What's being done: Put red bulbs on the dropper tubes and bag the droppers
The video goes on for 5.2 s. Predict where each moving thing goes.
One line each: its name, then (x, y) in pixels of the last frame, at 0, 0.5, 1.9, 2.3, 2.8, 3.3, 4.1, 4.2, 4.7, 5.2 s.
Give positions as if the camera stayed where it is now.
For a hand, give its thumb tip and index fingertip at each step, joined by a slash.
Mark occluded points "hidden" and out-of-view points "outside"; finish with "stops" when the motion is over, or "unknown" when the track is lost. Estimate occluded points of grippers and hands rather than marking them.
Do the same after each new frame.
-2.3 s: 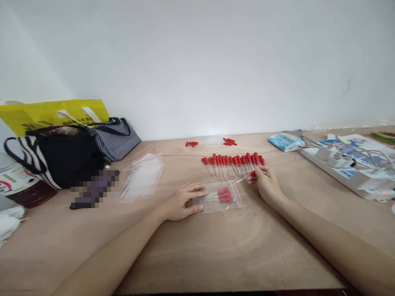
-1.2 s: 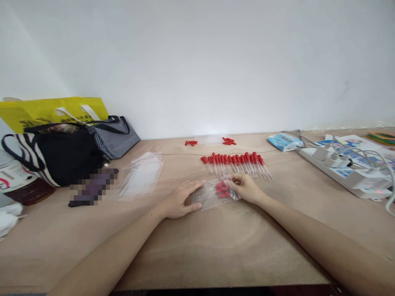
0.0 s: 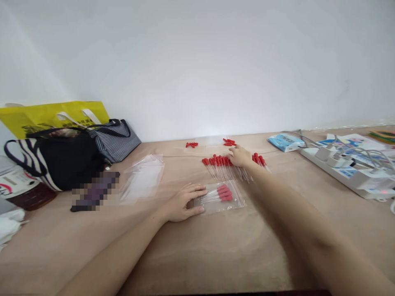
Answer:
clear zip bag: (221, 197) (221, 197) (218, 197) (218, 199) (216, 201) (201, 193) (184, 168) stops
clear zip bag: hidden hidden hidden hidden hidden hidden hidden (147, 171) (155, 165) (214, 204)
dropper with red bulb: hidden (242, 158) (228, 199) (224, 203) hidden hidden hidden hidden hidden hidden
left hand: (204, 211)/(209, 194) (203, 211)/(209, 194) (204, 211)/(209, 194) (204, 212)/(210, 194) (202, 206)/(208, 193) (193, 196)/(202, 194) (176, 174)/(179, 168) (163, 177)/(159, 170) (159, 174)/(163, 167) (215, 222)/(224, 199)
right hand: (228, 155)/(228, 154) (246, 148)/(246, 151) (242, 199)/(240, 197) (239, 204)/(236, 203) (233, 210)/(233, 211) (238, 205)/(234, 205) (239, 207)/(236, 206) (239, 207)/(235, 206) (239, 205)/(236, 205) (237, 166)/(235, 168)

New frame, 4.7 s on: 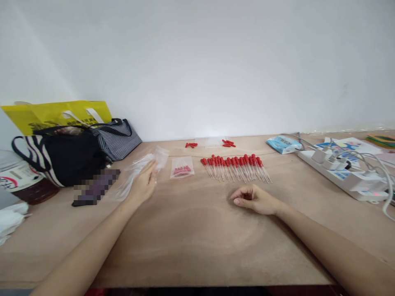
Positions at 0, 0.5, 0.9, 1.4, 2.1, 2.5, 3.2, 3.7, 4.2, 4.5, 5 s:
clear zip bag: (154, 163) (210, 201) (214, 201) (214, 201) (214, 200) (214, 200) (221, 199) (223, 188) (221, 197) stops
dropper with red bulb: hidden hidden hidden (238, 165) (240, 183) (227, 186) (220, 198) (225, 188) (221, 196) stops
left hand: (158, 172)/(162, 165) (210, 219)/(220, 198) (205, 210)/(212, 199) (206, 211)/(212, 196) (207, 210)/(213, 196) (207, 210)/(213, 189) (211, 215)/(217, 193) (199, 190)/(205, 182) (204, 203)/(210, 193) (207, 209)/(210, 194) (202, 203)/(210, 196)
right hand: (234, 203)/(232, 204) (234, 166)/(233, 168) (221, 157)/(222, 159) (242, 151)/(242, 152) (248, 167)/(250, 168) (236, 177)/(239, 177) (229, 195)/(234, 195) (233, 186)/(237, 190) (231, 198)/(231, 197) (235, 185)/(238, 189) (217, 158)/(217, 160)

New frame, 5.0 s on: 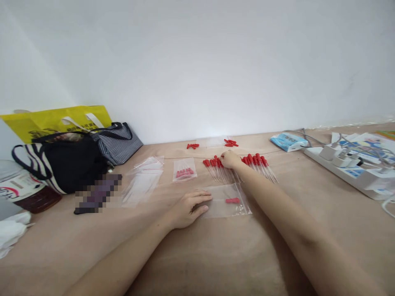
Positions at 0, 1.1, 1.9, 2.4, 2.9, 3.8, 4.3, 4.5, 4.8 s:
dropper with red bulb: hidden (239, 184) (225, 195) (223, 196) (223, 196) hidden hidden hidden hidden
dropper with red bulb: hidden hidden hidden hidden (219, 160) (247, 178) (226, 191) (223, 194) (223, 194)
left hand: (207, 207)/(214, 199) (210, 208)/(214, 195) (210, 209)/(214, 195) (211, 209)/(214, 196) (210, 210)/(216, 196) (209, 210)/(212, 190) (210, 210)/(212, 190) (210, 211)/(213, 193) (210, 212)/(214, 195)
right hand: (220, 159)/(220, 160) (248, 176)/(253, 176) (235, 201)/(234, 189) (237, 172)/(236, 170) (209, 158)/(217, 156) (253, 168)/(256, 172) (230, 189)/(231, 190) (234, 184)/(236, 185) (236, 159)/(238, 159)

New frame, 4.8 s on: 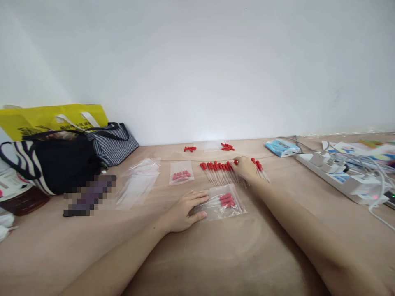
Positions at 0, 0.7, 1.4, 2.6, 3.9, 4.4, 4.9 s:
clear zip bag: (221, 202) (221, 202) (221, 201) (222, 202) (221, 200) (221, 201) (208, 200)
dropper with red bulb: (237, 168) (249, 180) (227, 188) (218, 198) hidden hidden hidden
dropper with red bulb: hidden hidden hidden (248, 165) (223, 194) (218, 195) hidden
left hand: (206, 215)/(210, 198) (206, 214)/(210, 198) (205, 213)/(210, 192) (207, 215)/(211, 199) (207, 212)/(210, 190) (207, 213)/(209, 192) (190, 195)/(197, 191)
right hand: (232, 163)/(234, 163) (257, 165)/(259, 170) (232, 185)/(235, 185) (247, 156)/(248, 158) (232, 187)/(233, 186) (224, 186)/(225, 188) (232, 209)/(225, 207)

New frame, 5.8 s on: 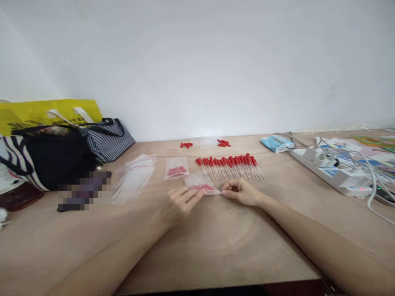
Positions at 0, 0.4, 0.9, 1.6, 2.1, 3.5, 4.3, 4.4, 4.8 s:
clear zip bag: (201, 186) (184, 160) (182, 166) stops
clear zip bag: hidden hidden hidden (152, 214) (204, 197) stops
dropper with red bulb: hidden hidden hidden hidden hidden (227, 180) (208, 196) (206, 197) (206, 199)
left hand: (194, 195)/(206, 193) (178, 156)/(178, 153) (177, 169)/(179, 168) (153, 256)/(164, 220) (206, 210)/(209, 195) (204, 209)/(207, 190) (199, 200)/(201, 185) (196, 203)/(200, 189) (193, 199)/(201, 195)
right hand: (221, 195)/(223, 196) (221, 194)/(225, 196) (222, 194)/(224, 196) (224, 187)/(224, 190) (210, 158)/(213, 157) (234, 172)/(238, 175) (215, 196)/(214, 197) (219, 196)/(216, 198) (216, 169)/(218, 171)

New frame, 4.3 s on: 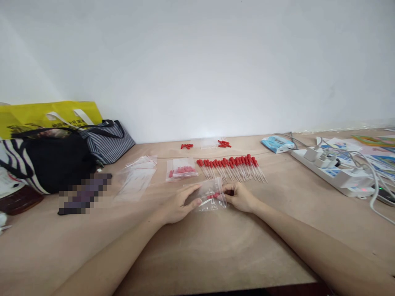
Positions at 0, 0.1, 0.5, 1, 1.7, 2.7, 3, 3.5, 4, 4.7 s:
dropper with red bulb: hidden hidden hidden hidden (242, 176) (217, 192) (209, 197) hidden hidden hidden
dropper with red bulb: hidden hidden hidden hidden hidden hidden hidden hidden (214, 163) (238, 177)
left hand: (201, 201)/(202, 187) (198, 205)/(201, 190) (195, 201)/(202, 197) (196, 209)/(203, 197) (198, 209)/(205, 197) (199, 209)/(203, 190) (199, 210)/(205, 195) (198, 212)/(204, 198) (199, 212)/(205, 197) (198, 210)/(202, 191)
right hand: (217, 197)/(215, 198) (221, 198)/(217, 199) (218, 170)/(219, 171) (213, 168)/(217, 167) (234, 176)/(249, 161) (221, 189)/(225, 188) (222, 188)/(221, 193) (199, 165)/(204, 163) (211, 166)/(212, 165) (236, 171)/(249, 169)

